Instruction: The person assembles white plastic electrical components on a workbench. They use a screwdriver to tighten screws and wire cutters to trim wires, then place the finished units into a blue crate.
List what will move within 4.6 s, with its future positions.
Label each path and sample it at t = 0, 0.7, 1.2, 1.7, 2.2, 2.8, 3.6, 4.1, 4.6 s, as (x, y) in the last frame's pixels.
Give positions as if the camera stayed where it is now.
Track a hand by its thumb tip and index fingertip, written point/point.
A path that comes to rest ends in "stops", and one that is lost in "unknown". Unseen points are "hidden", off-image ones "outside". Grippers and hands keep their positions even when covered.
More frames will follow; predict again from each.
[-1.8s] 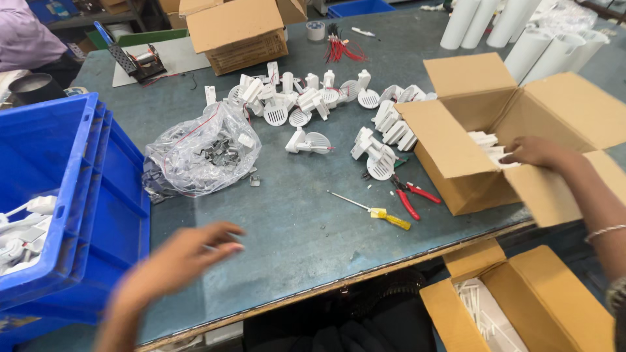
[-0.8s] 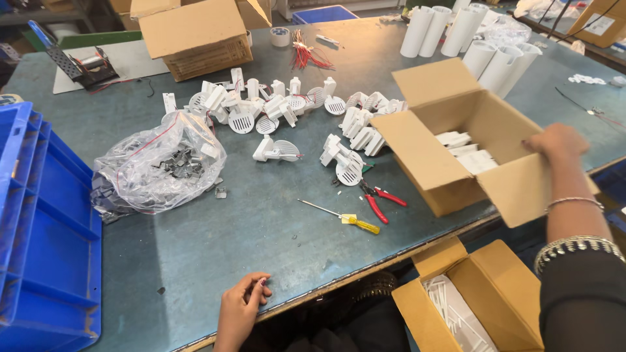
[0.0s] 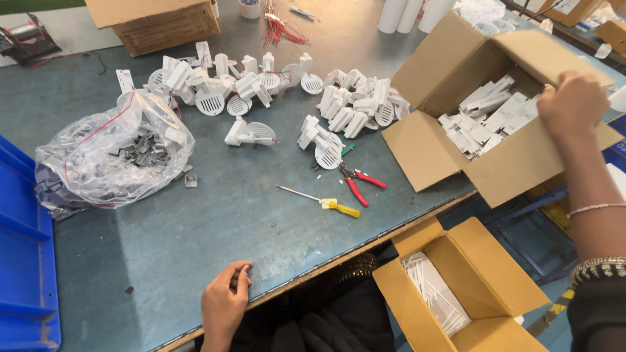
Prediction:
open cardboard box of white modules: (492, 115) (498, 112) (501, 107) (495, 110) (483, 128) (378, 160) stops
white fixture with round vented plate: (249, 133) (249, 133) (249, 133) (249, 133) (249, 133) (249, 133) (254, 130) (199, 223) (204, 254)
white rectangular driver module: hidden hidden hidden hidden hidden hidden (389, 170) (398, 161) (290, 246)
left hand: (245, 270)/(248, 264) (372, 191)/(376, 192) (464, 144)/(436, 139) (452, 153)/(448, 150) (347, 194)/(352, 195) (227, 197)/(234, 193) (276, 143)/(277, 141) (243, 218)/(242, 215) (253, 258)/(253, 248)
right hand: (549, 92)/(563, 89) (558, 98)/(573, 97) (548, 89)/(561, 89) (535, 97)/(544, 96) (490, 115)/(506, 107) (402, 181)/(405, 163) (389, 180)/(397, 161) (394, 173)/(403, 154) (294, 256)/(284, 236)

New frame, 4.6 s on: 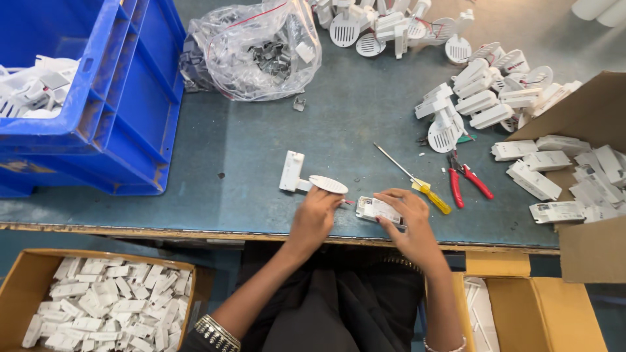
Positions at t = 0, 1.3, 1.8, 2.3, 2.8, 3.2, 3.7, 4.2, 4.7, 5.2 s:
yellow-handled screwdriver: (419, 184) (419, 184) (419, 184) (419, 184) (420, 176) (541, 211) (370, 224) (388, 224) (394, 227) (497, 231)
white fixture with round vented plate: (307, 178) (314, 174) (318, 175) (319, 172) (321, 171) (320, 176) (318, 177) (321, 180) (319, 180) (321, 172)
left hand: (339, 202)/(343, 193) (349, 202)/(347, 197) (351, 205)/(348, 199) (348, 208)/(345, 201) (348, 212)/(346, 204) (346, 214)/(344, 209) (343, 212)/(343, 207) (348, 216)/(346, 211) (350, 213)/(348, 209) (356, 203)/(356, 199)
right hand: (377, 221)/(376, 198) (353, 206)/(354, 202) (356, 210)/(356, 205) (358, 219)/(360, 200) (436, 193)/(440, 183) (535, 203)/(530, 203) (354, 218)/(354, 214) (366, 227)/(376, 199) (370, 232)/(379, 206) (586, 234)/(503, 250)

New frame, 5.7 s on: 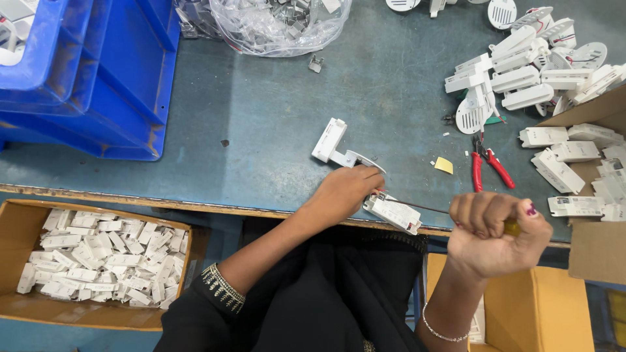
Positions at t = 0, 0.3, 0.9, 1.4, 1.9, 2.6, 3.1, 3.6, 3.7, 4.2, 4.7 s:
yellow-handled screwdriver: (484, 221) (475, 214) (460, 213) (462, 213) (464, 216) (471, 221) (488, 234) (451, 239) (428, 231) (416, 218) (417, 216)
white fixture with round vented plate: (341, 151) (340, 149) (342, 152) (339, 156) (338, 156) (342, 158) (359, 161) (362, 160) (361, 158) (347, 155) (346, 152)
white rectangular driver module: (393, 212) (391, 210) (390, 213) (390, 215) (391, 214) (395, 217) (400, 227) (404, 222) (401, 219) (395, 207) (395, 205)
left hand: (370, 189)/(377, 186) (377, 191)/(377, 183) (369, 192)/(376, 188) (371, 193)/(375, 190) (372, 200)/(370, 193) (368, 202)/(382, 190) (380, 207)/(384, 207) (384, 209)/(387, 204) (383, 207)/(386, 202) (373, 199)/(372, 195) (374, 195)/(373, 188)
right hand: (534, 207)/(497, 237) (524, 201)/(490, 232) (497, 199)/(474, 227) (497, 197)/(475, 230) (501, 202)/(477, 232) (503, 211)/(479, 241) (516, 218)/(492, 247) (423, 241)/(432, 217) (398, 238)/(411, 205) (392, 221)/(403, 195) (390, 220)/(401, 193)

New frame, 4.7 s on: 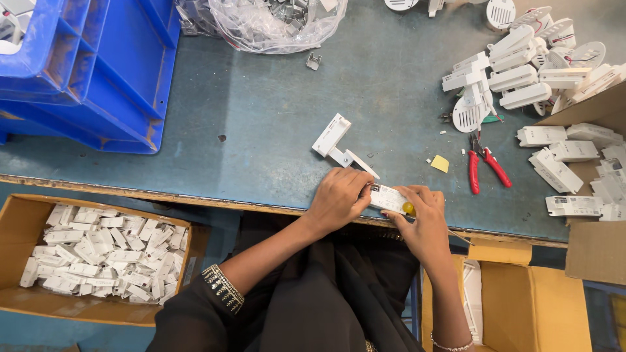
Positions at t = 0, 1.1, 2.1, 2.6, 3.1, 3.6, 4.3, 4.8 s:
yellow-handled screwdriver: (411, 210) (413, 208) (461, 193) (450, 190) (453, 188) (496, 196) (435, 167) (429, 168)
small grey terminal cover: (313, 62) (313, 62) (313, 62) (313, 62) (313, 62) (313, 62) (331, 112) (348, 159)
left hand: (369, 189)/(368, 182) (364, 194)/(368, 186) (365, 189)/(364, 184) (369, 187)/(368, 184) (368, 183)/(366, 186) (375, 186)/(376, 181) (330, 72)/(325, 53) (360, 158)/(361, 156)
right hand: (385, 215)/(396, 188) (385, 214)/(393, 188) (513, 171)/(481, 207) (498, 166)/(474, 200) (500, 163)/(483, 192) (581, 204)/(533, 205) (448, 181)/(456, 177) (427, 198)/(426, 191)

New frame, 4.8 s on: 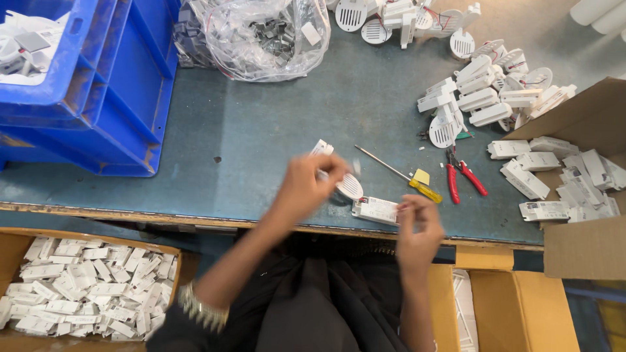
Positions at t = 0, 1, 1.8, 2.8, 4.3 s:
white rectangular driver module: (378, 210) (373, 206) (366, 203) (378, 213) (374, 210)
small grey terminal cover: (333, 174) (374, 201) (361, 193) hidden hidden
left hand: (343, 172)/(344, 171) (348, 204)/(355, 182) (348, 201)/(353, 179) (360, 212)/(362, 192) (361, 216)/(364, 199)
right hand: (406, 207)/(405, 201) (377, 209)/(384, 193) (364, 201)/(361, 186) (361, 218)/(360, 203) (367, 221)/(374, 204)

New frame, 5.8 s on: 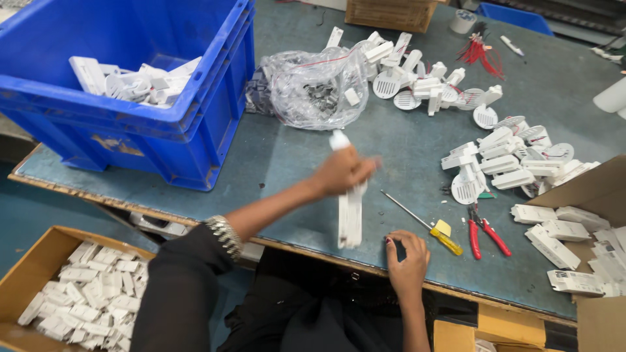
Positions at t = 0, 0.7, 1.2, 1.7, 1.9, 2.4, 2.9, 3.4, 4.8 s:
white rectangular driver module: (575, 283) (575, 283) (568, 273) (422, 240) (419, 231) stops
white fixture with round vented plate: (468, 182) (468, 182) (468, 182) (468, 182) (468, 182) (444, 164) (328, 187) (335, 198) (344, 204)
left hand: (375, 168)/(364, 177) (304, 80)/(299, 81) (324, 157)/(329, 145) (340, 222)/(348, 215) (339, 221)/(348, 216) (345, 225)/(352, 219) (352, 225)/(355, 205) (359, 232)/(363, 219) (373, 229)/(374, 222)
right hand: (389, 241)/(390, 238) (412, 241)/(411, 239) (574, 278)/(573, 263) (414, 257)/(411, 232) (418, 227)/(424, 213) (453, 182)/(458, 184) (369, 207)/(367, 202) (372, 222)/(372, 215) (381, 227)/(383, 227)

